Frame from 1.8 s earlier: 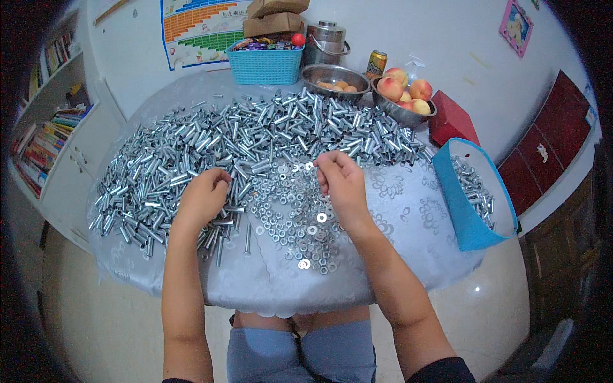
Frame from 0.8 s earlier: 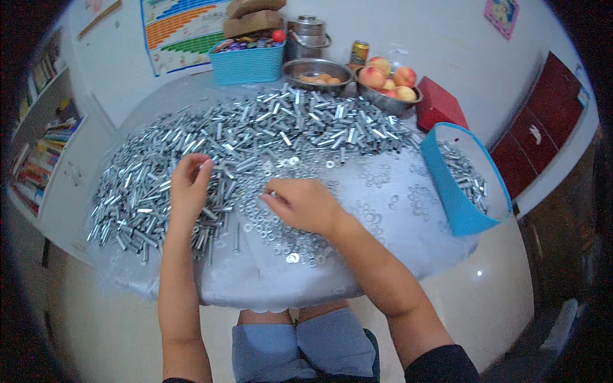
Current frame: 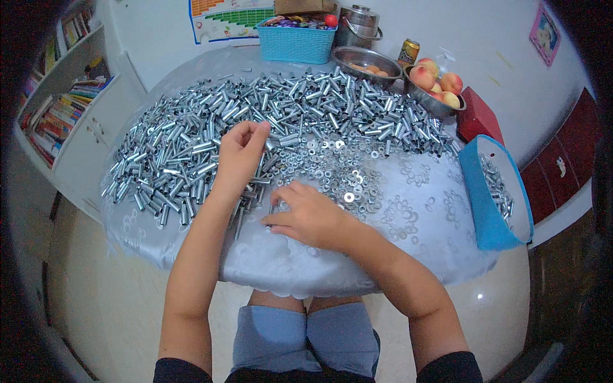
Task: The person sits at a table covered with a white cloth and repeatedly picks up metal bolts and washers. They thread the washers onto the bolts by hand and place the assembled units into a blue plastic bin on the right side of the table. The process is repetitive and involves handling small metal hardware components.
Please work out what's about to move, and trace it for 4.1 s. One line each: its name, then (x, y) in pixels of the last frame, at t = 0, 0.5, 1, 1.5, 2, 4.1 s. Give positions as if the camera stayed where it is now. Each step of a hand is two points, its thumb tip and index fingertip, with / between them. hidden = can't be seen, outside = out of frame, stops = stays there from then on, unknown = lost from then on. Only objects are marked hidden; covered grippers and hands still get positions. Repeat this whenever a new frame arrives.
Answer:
long steel bolt: (270, 214) (302, 161) (318, 148) (313, 152) (290, 143) (295, 162)
steel sleeve tube: hidden (281, 142) (303, 156) (305, 151) (288, 143) (292, 155)
left hand: (268, 124)/(267, 136) (276, 131)/(277, 134) (299, 159)/(298, 152) (301, 155)/(309, 142) (295, 148)/(300, 140) (287, 137)/(288, 138)
right hand: (276, 227)/(269, 218) (317, 160)/(311, 153) (336, 143)/(324, 139) (322, 156)/(321, 150) (323, 178)/(322, 172) (310, 170)/(303, 167)

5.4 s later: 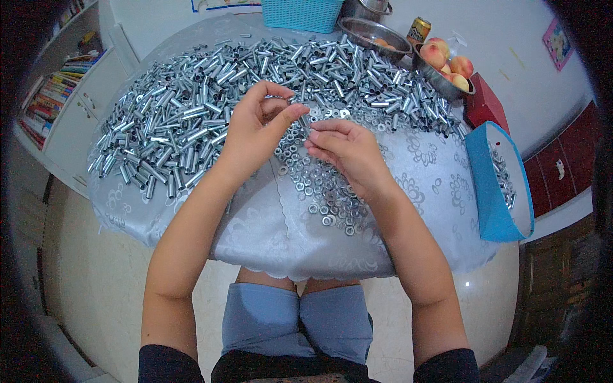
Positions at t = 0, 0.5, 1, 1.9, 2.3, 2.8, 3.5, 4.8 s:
long steel bolt: (304, 120) (301, 118) (306, 111) (289, 111) (300, 125) (300, 125) (308, 133) (305, 140)
steel sleeve tube: (303, 118) (300, 117) (310, 112) (286, 113) (298, 126) (298, 125) (306, 133) (305, 140)
flat steel washer: (310, 131) (307, 131) (322, 116) (294, 108) (307, 123) (306, 123) (315, 133) (314, 140)
small steel hex nut: hidden hidden hidden (312, 146) (323, 121) (317, 120) (321, 133) (318, 141)
left hand: (301, 109)/(291, 99) (303, 112)/(291, 101) (297, 101)/(287, 103) (283, 100)/(272, 129) (297, 110)/(287, 142) (295, 107)/(289, 141) (302, 113)/(290, 154) (305, 119)/(291, 156)
right hand: (316, 133)/(311, 128) (316, 135)/(308, 126) (330, 117)/(324, 113) (317, 150)/(316, 139) (327, 123)/(327, 119) (321, 130)/(322, 117) (324, 135)/(323, 132) (319, 143)/(322, 142)

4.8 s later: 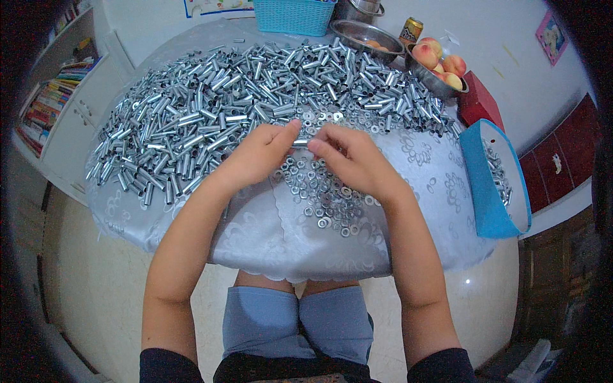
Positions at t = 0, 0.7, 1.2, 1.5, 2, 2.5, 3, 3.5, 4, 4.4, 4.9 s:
long steel bolt: (300, 144) (303, 146) (305, 146) (300, 147) (301, 146) (297, 140) (297, 140) (301, 146) (306, 152) (402, 90) hidden
steel sleeve tube: (300, 144) (302, 146) (304, 146) (300, 147) (300, 145) (296, 140) (296, 140) (301, 146) (306, 152) (402, 90) hidden
left hand: (299, 123)/(286, 160) (302, 128)/(287, 163) (303, 129)/(291, 163) (302, 127)/(291, 163) (301, 127)/(291, 161) (295, 122)/(283, 157) (293, 124)/(284, 154) (297, 132)/(284, 151) (295, 142)/(279, 150) (260, 111)/(259, 83) (275, 106)/(265, 89)
right hand: (314, 147)/(317, 146) (312, 141)/(318, 156) (309, 140)/(311, 151) (309, 144)/(315, 150) (309, 142)/(312, 154) (309, 137)/(318, 153) (305, 143)/(316, 155) (305, 138)/(314, 156) (308, 134)/(323, 165) (410, 85)/(397, 97) (446, 101)/(437, 101)

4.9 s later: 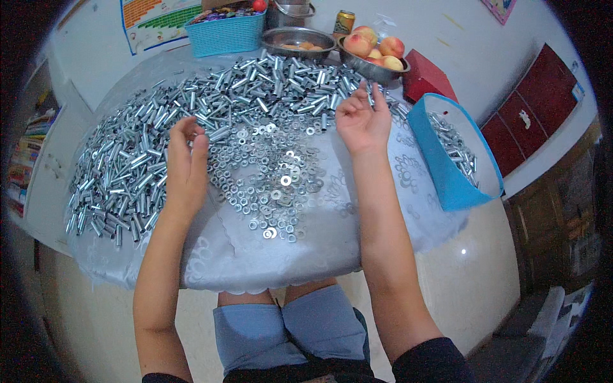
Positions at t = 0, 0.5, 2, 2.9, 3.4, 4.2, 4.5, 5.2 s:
long steel bolt: hidden hidden (202, 186) (239, 128) (241, 139) (226, 136) (231, 140) (232, 137)
steel sleeve tube: hidden hidden (211, 128) (216, 133) (237, 139) (226, 136) stops
left hand: (202, 135)/(195, 119) (188, 146)/(192, 139) (212, 131)/(215, 124) (222, 142)/(212, 122) (239, 156)/(229, 130) (211, 130)/(212, 127) (213, 133)/(217, 132) (211, 133)/(216, 133)
right hand: (377, 85)/(368, 87) (289, 112)/(290, 118) (212, 226)/(206, 210) (260, 126)/(253, 123) (250, 137)/(248, 135) (259, 155)/(251, 139) (257, 156)/(252, 146) (244, 149)/(241, 135)

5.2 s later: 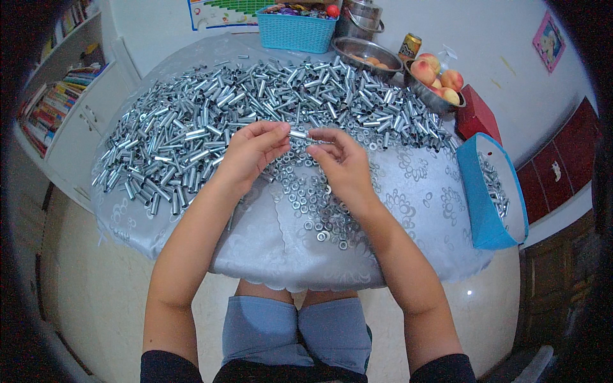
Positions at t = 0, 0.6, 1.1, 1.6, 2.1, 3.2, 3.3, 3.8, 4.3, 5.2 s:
long steel bolt: (302, 135) (301, 143) (289, 132) (290, 134) (296, 142) (298, 154) (295, 147) (292, 141) (291, 141) (296, 144)
steel sleeve tube: (298, 134) (298, 143) (286, 132) (287, 134) (293, 142) (296, 154) (293, 147) stops
flat steel washer: (310, 141) (310, 142) (295, 130) (297, 133) (301, 142) hidden hidden hidden (299, 141) (303, 145)
left hand: (282, 125)/(286, 127) (293, 122)/(288, 156) (277, 113)/(264, 146) (280, 117)/(271, 148) (285, 123)/(281, 152) (299, 136)/(290, 162) (293, 128)/(285, 155) (286, 124)/(275, 150) (285, 123)/(275, 150) (279, 123)/(277, 154)
right hand: (313, 149)/(312, 135) (312, 148)/(311, 135) (321, 163)/(321, 153) (320, 152)/(321, 146) (317, 151)/(315, 141) (304, 160)/(306, 150) (309, 151)/(310, 140) (313, 165)/(310, 153) (311, 152)/(309, 135) (313, 145)/(305, 149)

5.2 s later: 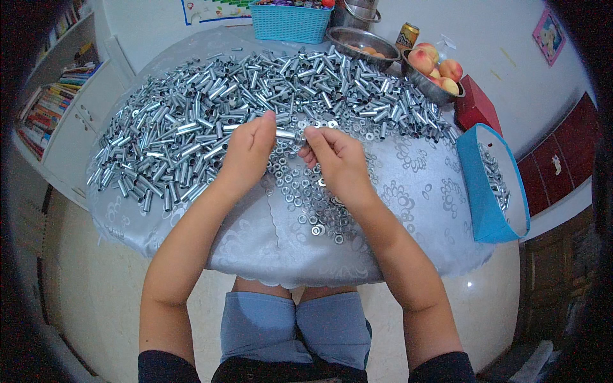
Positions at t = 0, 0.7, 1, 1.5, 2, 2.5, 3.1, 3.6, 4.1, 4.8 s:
long steel bolt: (288, 135) (289, 138) (290, 139) (291, 140) (289, 138) (291, 140) (288, 137) (291, 138) (291, 142) (439, 101)
steel sleeve tube: (285, 134) (286, 137) (289, 138) (290, 140) (288, 138) (291, 140) (287, 137) (289, 138) (288, 141) (439, 101)
left hand: (271, 114)/(269, 146) (275, 116)/(274, 149) (277, 117)/(275, 151) (280, 119)/(279, 152) (279, 117)/(278, 150) (280, 118)/(277, 153) (277, 117)/(276, 152) (279, 118)/(277, 152) (277, 118)/(276, 152) (257, 111)/(261, 120)
right hand: (306, 136)/(299, 140) (300, 147)/(307, 139) (298, 151)/(303, 147) (301, 151)/(306, 154) (303, 145)/(309, 142) (305, 147)/(311, 156) (305, 143)/(312, 144) (308, 140)/(311, 143) (297, 152)/(308, 159) (447, 101)/(424, 114)

